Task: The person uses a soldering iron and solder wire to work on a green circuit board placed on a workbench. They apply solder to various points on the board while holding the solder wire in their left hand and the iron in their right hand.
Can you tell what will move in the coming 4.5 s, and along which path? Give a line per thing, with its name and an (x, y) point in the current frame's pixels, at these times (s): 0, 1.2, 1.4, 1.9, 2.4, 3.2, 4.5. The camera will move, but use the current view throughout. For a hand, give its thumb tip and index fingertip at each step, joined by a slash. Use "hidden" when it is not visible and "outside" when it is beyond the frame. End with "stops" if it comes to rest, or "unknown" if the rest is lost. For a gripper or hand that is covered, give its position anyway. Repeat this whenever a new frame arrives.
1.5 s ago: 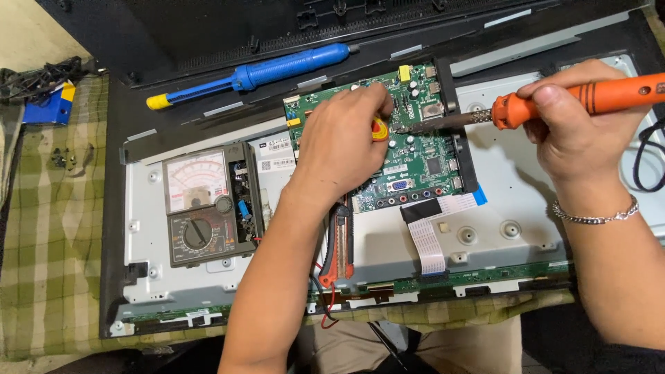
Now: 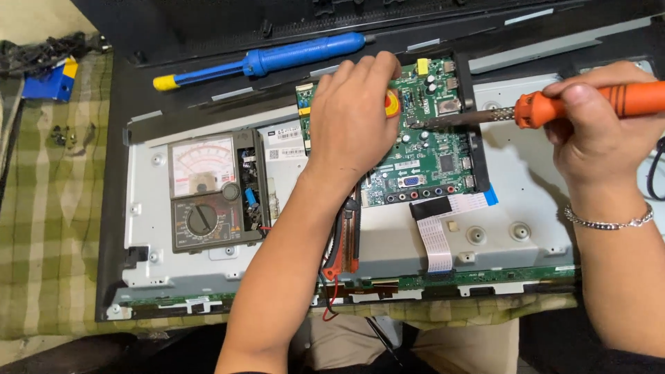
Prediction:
orange and yellow solder wire spool: (391, 104) (375, 98) stops
left hand: (387, 110)/(392, 81) (377, 111)/(364, 77) stops

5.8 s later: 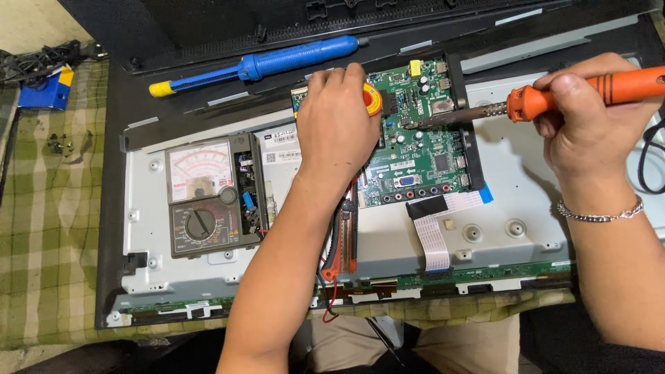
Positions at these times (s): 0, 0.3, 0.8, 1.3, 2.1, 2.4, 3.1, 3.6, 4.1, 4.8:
orange soldering iron: (548, 100) (548, 99) (554, 98) (549, 99) (549, 99) (549, 98) (551, 90) (551, 85) (552, 81) (551, 78)
right hand: (562, 75)/(554, 87) (562, 75)/(554, 88) (575, 73)/(564, 87) (564, 75)/(561, 88) (564, 73)/(555, 87) (565, 73)/(561, 87) (569, 65)/(556, 78) (562, 57)/(553, 75) (561, 55)/(555, 72) (562, 49)/(553, 67)

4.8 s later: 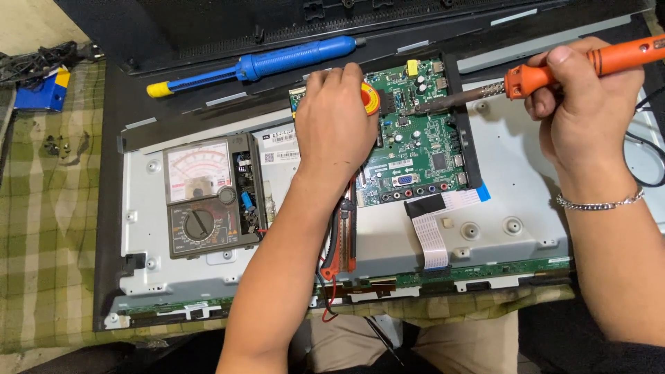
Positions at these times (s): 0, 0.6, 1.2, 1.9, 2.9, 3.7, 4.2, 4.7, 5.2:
orange soldering iron: (545, 77) (545, 78) (545, 79) (545, 80) (545, 82) (546, 89) stops
right hand: (556, 48)/(547, 66) (553, 53)/(552, 68) (553, 53)/(551, 69) (553, 55)/(548, 71) (557, 58)/(554, 74) (559, 67)/(553, 79) (559, 70)/(553, 84) (557, 67)/(551, 82) (555, 63)/(549, 78)

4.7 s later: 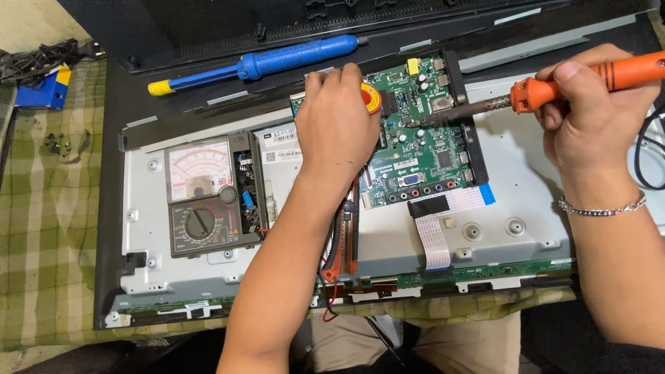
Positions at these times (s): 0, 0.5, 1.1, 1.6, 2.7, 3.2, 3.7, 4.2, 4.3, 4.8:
right hand: (562, 66)/(556, 82) (561, 63)/(554, 78) (562, 64)/(555, 79) (561, 65)/(557, 79) (560, 65)/(553, 80) (562, 63)/(555, 79) (556, 55)/(548, 70) (563, 53)/(555, 70) stops

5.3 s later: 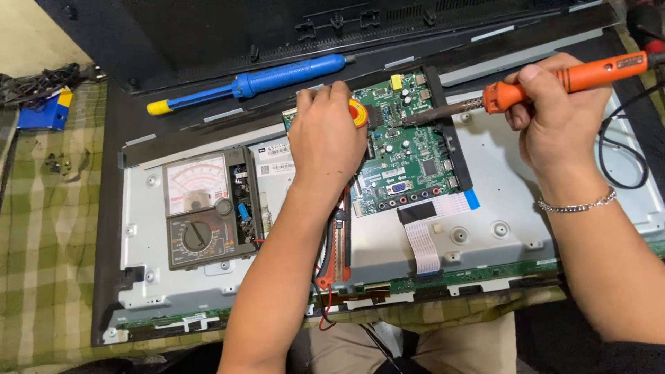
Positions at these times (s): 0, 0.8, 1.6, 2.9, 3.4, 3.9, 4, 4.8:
orange and black utility knife: (336, 242) (336, 242) (336, 242) (329, 152) (329, 145) (330, 151) (331, 150) (337, 136)
left hand: (359, 123)/(345, 97) (380, 111)/(358, 101) (371, 126)/(355, 102) (341, 173)/(362, 131) (346, 162)/(365, 133) (349, 168)/(363, 136) (348, 166)/(363, 134) (339, 144)/(336, 118)

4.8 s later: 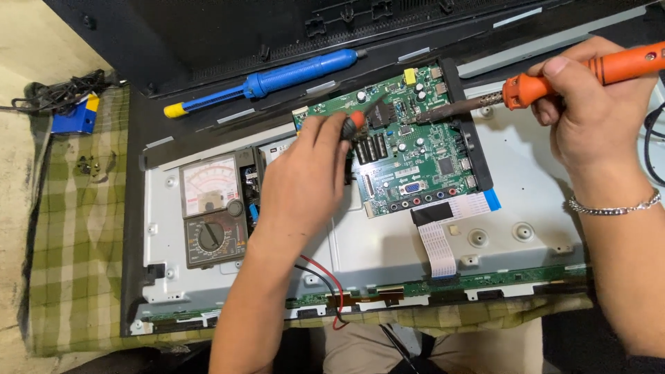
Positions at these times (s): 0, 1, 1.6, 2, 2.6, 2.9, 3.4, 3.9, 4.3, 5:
orange and black utility knife: (343, 135) (363, 172) (367, 176) (367, 176) (363, 165) (364, 134) (327, 129) stops
left hand: (344, 144)/(341, 116) (367, 161)/(376, 129) (369, 161)/(379, 132) (371, 161)/(379, 131) (365, 158)/(371, 124) (369, 151)/(375, 113) (346, 140)/(359, 134) (342, 141)/(362, 134) (345, 141)/(364, 132) (339, 145)/(365, 133)

